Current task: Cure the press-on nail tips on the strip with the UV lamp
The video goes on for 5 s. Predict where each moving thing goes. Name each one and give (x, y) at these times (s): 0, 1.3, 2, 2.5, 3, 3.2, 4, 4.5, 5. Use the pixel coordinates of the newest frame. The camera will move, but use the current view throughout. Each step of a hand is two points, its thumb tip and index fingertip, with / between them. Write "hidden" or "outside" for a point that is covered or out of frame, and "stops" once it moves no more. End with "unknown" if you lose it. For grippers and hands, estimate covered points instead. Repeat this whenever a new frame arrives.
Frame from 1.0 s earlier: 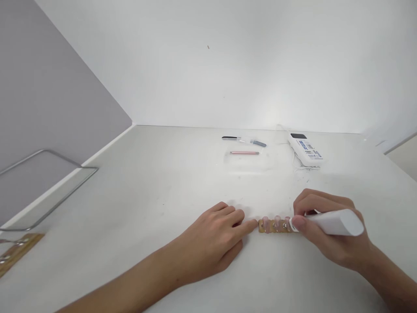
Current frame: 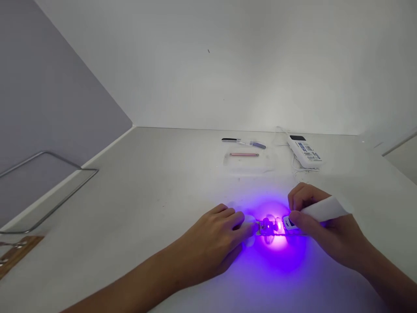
white handheld UV lamp: (318, 213) (317, 209) (318, 212) (317, 209) (312, 205) (311, 209) (306, 217) (325, 206) (315, 209)
left hand: (244, 234)/(257, 231) (240, 236)/(253, 237) (240, 232)/(244, 241) (241, 231)/(241, 243) (239, 230)/(245, 237) (241, 232)/(245, 237) (240, 230)/(244, 239) stops
right hand: (289, 211)/(300, 220) (286, 211)/(297, 211) (286, 213)/(297, 216) (297, 214)/(298, 207) (289, 208)/(296, 204) (287, 212)/(293, 210) (284, 220)/(288, 220) (301, 204)/(305, 201) (295, 212)/(296, 203)

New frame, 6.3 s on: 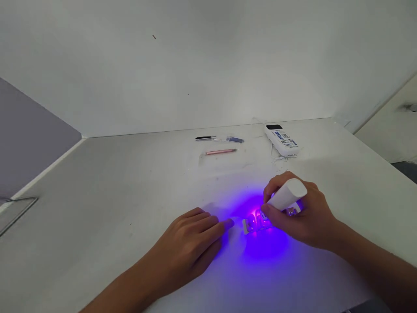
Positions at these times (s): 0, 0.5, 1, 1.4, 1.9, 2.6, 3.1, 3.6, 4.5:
white handheld UV lamp: (285, 197) (288, 199) (288, 200) (289, 204) (288, 203) (286, 204) stops
left hand: (220, 232)/(235, 227) (218, 231)/(228, 235) (217, 232)/(223, 241) (215, 234)/(216, 249) (224, 228)/(210, 253) (224, 231)/(207, 259) (223, 225)/(213, 246) stops

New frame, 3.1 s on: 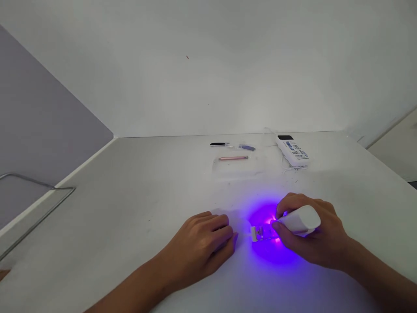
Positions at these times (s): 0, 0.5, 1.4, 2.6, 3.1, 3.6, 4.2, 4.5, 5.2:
right hand: (278, 218)/(282, 222) (279, 219)/(281, 223) (278, 219)/(281, 223) (279, 217)/(283, 218) (271, 220)/(279, 214) (269, 221)/(278, 215) (270, 221)/(278, 216) (272, 220)/(277, 215) (272, 220)/(277, 219)

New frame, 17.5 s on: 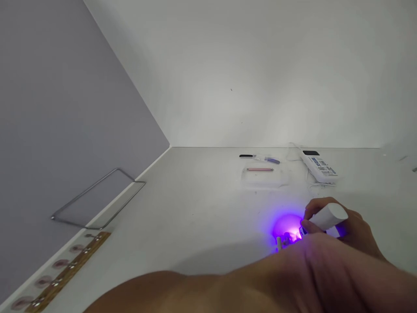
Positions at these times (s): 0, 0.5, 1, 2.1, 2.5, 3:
white handheld UV lamp: (324, 217) (326, 219) (333, 214) (325, 218) stops

